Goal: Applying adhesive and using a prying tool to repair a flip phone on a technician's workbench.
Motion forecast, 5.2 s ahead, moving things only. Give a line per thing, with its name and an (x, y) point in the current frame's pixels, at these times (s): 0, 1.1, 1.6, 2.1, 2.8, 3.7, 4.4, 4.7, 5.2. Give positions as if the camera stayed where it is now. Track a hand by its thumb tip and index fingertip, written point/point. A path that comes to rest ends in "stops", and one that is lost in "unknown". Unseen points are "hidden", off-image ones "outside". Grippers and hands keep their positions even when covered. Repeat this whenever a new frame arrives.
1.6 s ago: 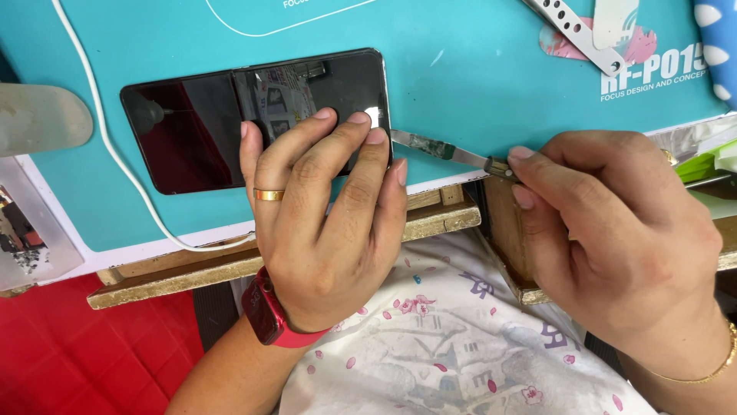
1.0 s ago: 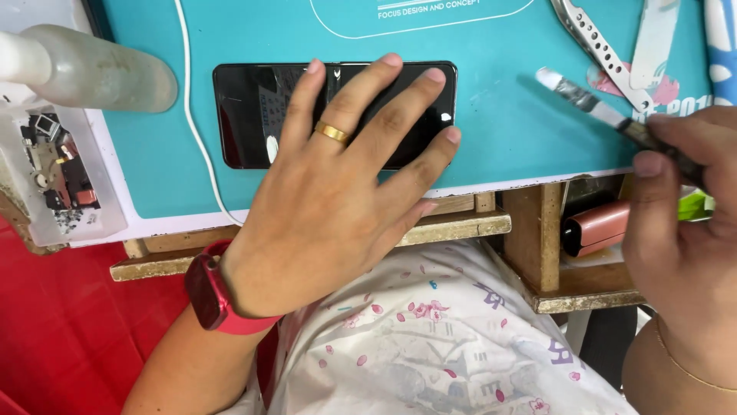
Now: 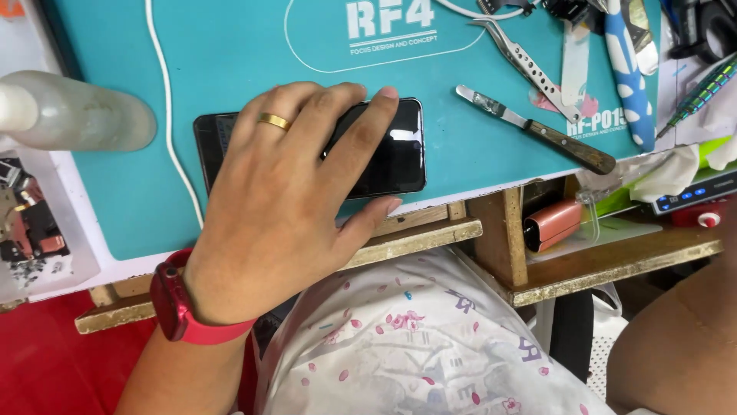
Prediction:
metal prying spatula with wooden handle: (532, 127) (517, 117) (508, 142) (511, 138) (510, 184) (456, 175) (442, 173) (424, 151) (418, 148)
translucent squeeze bottle with needle tip: (69, 113) (240, 109) (286, 95) (263, 73) (117, 49) (183, 46) stops
left hand: (397, 191)/(386, 97) (192, 122)/(237, 58) (254, 88)/(325, 50) (236, 97)/(291, 21) (137, 12)/outside (345, 134)/(274, 78) (385, 170)/(371, 106) (382, 183)/(369, 97) (378, 185)/(364, 96)
right hand: (707, 171)/(727, 140) (523, 126)/(530, 106) (508, 153)/(512, 130) (519, 148)/(513, 117) (503, 158)/(497, 168) (464, 171)/(464, 189) (454, 178)/(457, 197) (442, 160)/(445, 180) (440, 162)/(443, 179)

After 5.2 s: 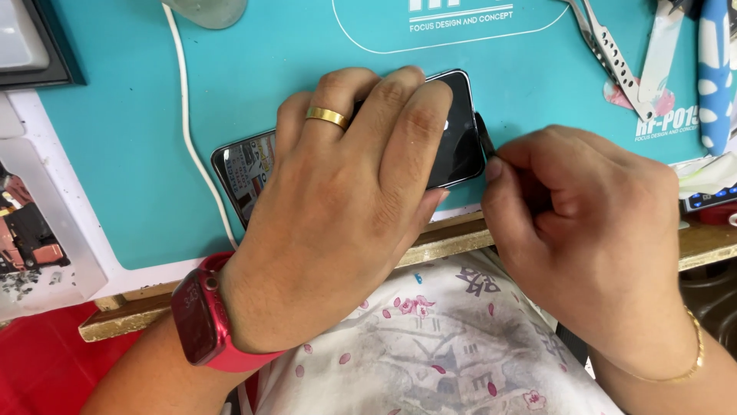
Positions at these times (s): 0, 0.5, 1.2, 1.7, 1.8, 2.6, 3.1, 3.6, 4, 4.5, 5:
metal prying spatula with wooden handle: (493, 156) (491, 163) (497, 172) (490, 151) (496, 169) (492, 149) (491, 147) (486, 146) (492, 168) (613, 105) (596, 176)
left hand: (431, 190)/(441, 92) (426, 177)/(441, 95) (429, 175)/(436, 98) (431, 191)/(436, 99) (431, 184)/(436, 96) (430, 186)/(435, 102) (430, 181)/(432, 103) (430, 192)/(431, 102) (426, 192)/(432, 108) (377, 181)/(448, 172) (409, 209)/(441, 215)
right hand: (504, 167)/(506, 187) (505, 167)/(505, 189) (507, 173)/(509, 190) (506, 167)/(508, 184) (506, 173)/(511, 194) (502, 159)/(504, 177) (503, 160)/(507, 178) (499, 156)/(505, 175) (506, 173)/(511, 194) (644, 116)/(631, 88) (623, 182)/(615, 162)

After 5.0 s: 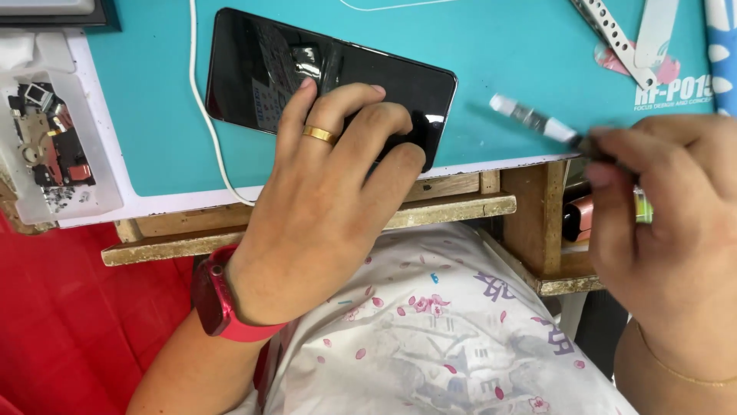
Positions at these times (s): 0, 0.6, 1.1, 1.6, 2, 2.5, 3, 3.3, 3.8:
metal prying spatula with wooden handle: (585, 145) (519, 172) (511, 171) stops
left hand: (378, 153)/(406, 159) (387, 144)/(405, 158) (410, 150)/(416, 163) (409, 150)/(415, 166) (412, 150)/(418, 166) (413, 149)/(416, 163) (458, 159)/(423, 164) (443, 143)/(427, 165) (442, 147)/(426, 168)
right hand: (613, 151)/(604, 129) (554, 181)/(540, 162) (542, 176)/(531, 161) (544, 182)/(535, 169) (544, 182)/(535, 173) (544, 187)/(534, 171) (542, 186)/(530, 172) (543, 191)/(531, 176) (541, 183)/(529, 169)

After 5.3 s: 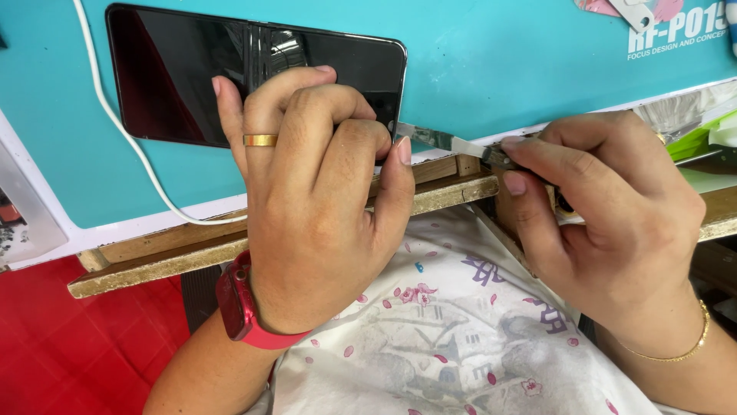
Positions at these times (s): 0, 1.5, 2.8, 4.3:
black flip phone: (256, 86) (258, 86) (265, 101) (320, 88)
metal prying spatula with wooden handle: (491, 154) (501, 150) (551, 152) (535, 172)
left hand: (391, 135)/(380, 161) (395, 147)/(393, 139) (192, 98)/(122, 19) (390, 90)/(412, 112)
right hand: (521, 161)/(509, 147) (542, 158)/(529, 143) (559, 209)/(513, 187) (560, 187)/(562, 171)

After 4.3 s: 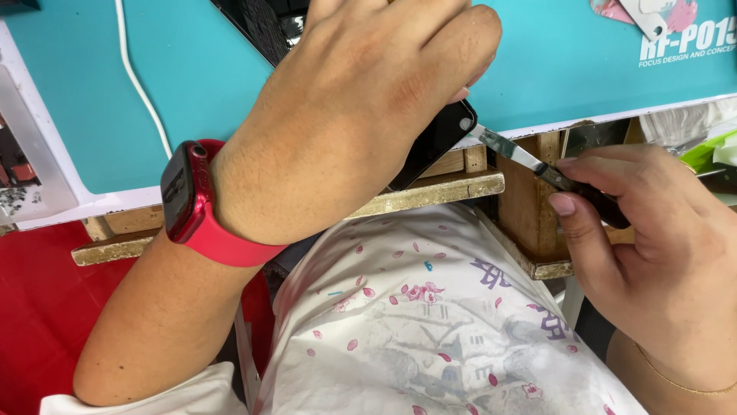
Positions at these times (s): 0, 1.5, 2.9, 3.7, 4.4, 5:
black flip phone: (346, 63) (357, 66) (361, 66) stops
metal prying spatula with wooden handle: (544, 171) (533, 181) (527, 183) (536, 186) (529, 187) (529, 187)
left hand: (411, 72)/(432, 91) (431, 76)/(451, 89) (436, 68)/(461, 79) (432, 61)/(466, 79) stops
right hand: (567, 186)/(570, 170) (562, 195)/(558, 175) (556, 199)/(546, 182) (561, 205)/(557, 183) (558, 200)/(549, 183) (558, 204)/(549, 183)

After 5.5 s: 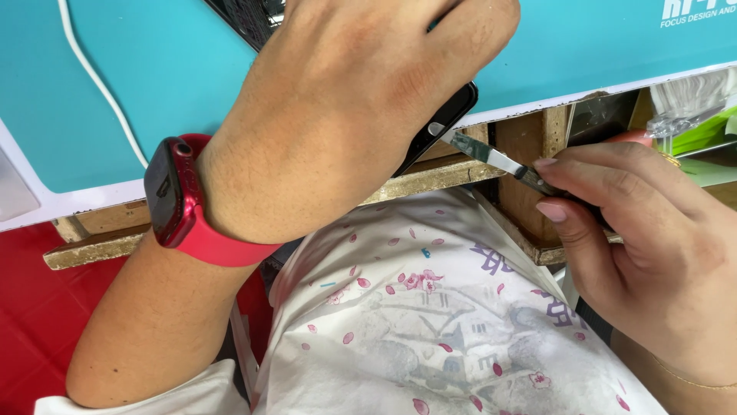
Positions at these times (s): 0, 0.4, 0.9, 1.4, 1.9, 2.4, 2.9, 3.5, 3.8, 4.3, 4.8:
black flip phone: (332, 44) (328, 44) (327, 41) (321, 36) (334, 16) (316, 41) (332, 21) (325, 20) (323, 31) (321, 32) (327, 41)
metal prying spatula with wooden handle: (523, 173) (524, 173) (544, 163) (538, 164) (537, 169) (527, 185) (521, 170) stops
left hand: (406, 46)/(442, 66) (401, 46)/(439, 61) (408, 35)/(444, 54) (422, 93)/(439, 68) (400, 170)/(416, 151) (383, 192)/(411, 161) (396, 150)/(418, 142) (400, 151)/(415, 151) (405, 150)/(415, 151) (413, 139)/(417, 141) (421, 132)/(417, 143)
right hand: (551, 190)/(542, 169) (553, 185)/(548, 170) (568, 182)/(569, 160) (565, 182)/(562, 160) (570, 191)/(559, 168) (578, 211)/(551, 176) (544, 186)/(540, 168) (545, 195)/(541, 175) (542, 198)/(538, 176) (545, 199)/(547, 175) (540, 202)/(544, 170)

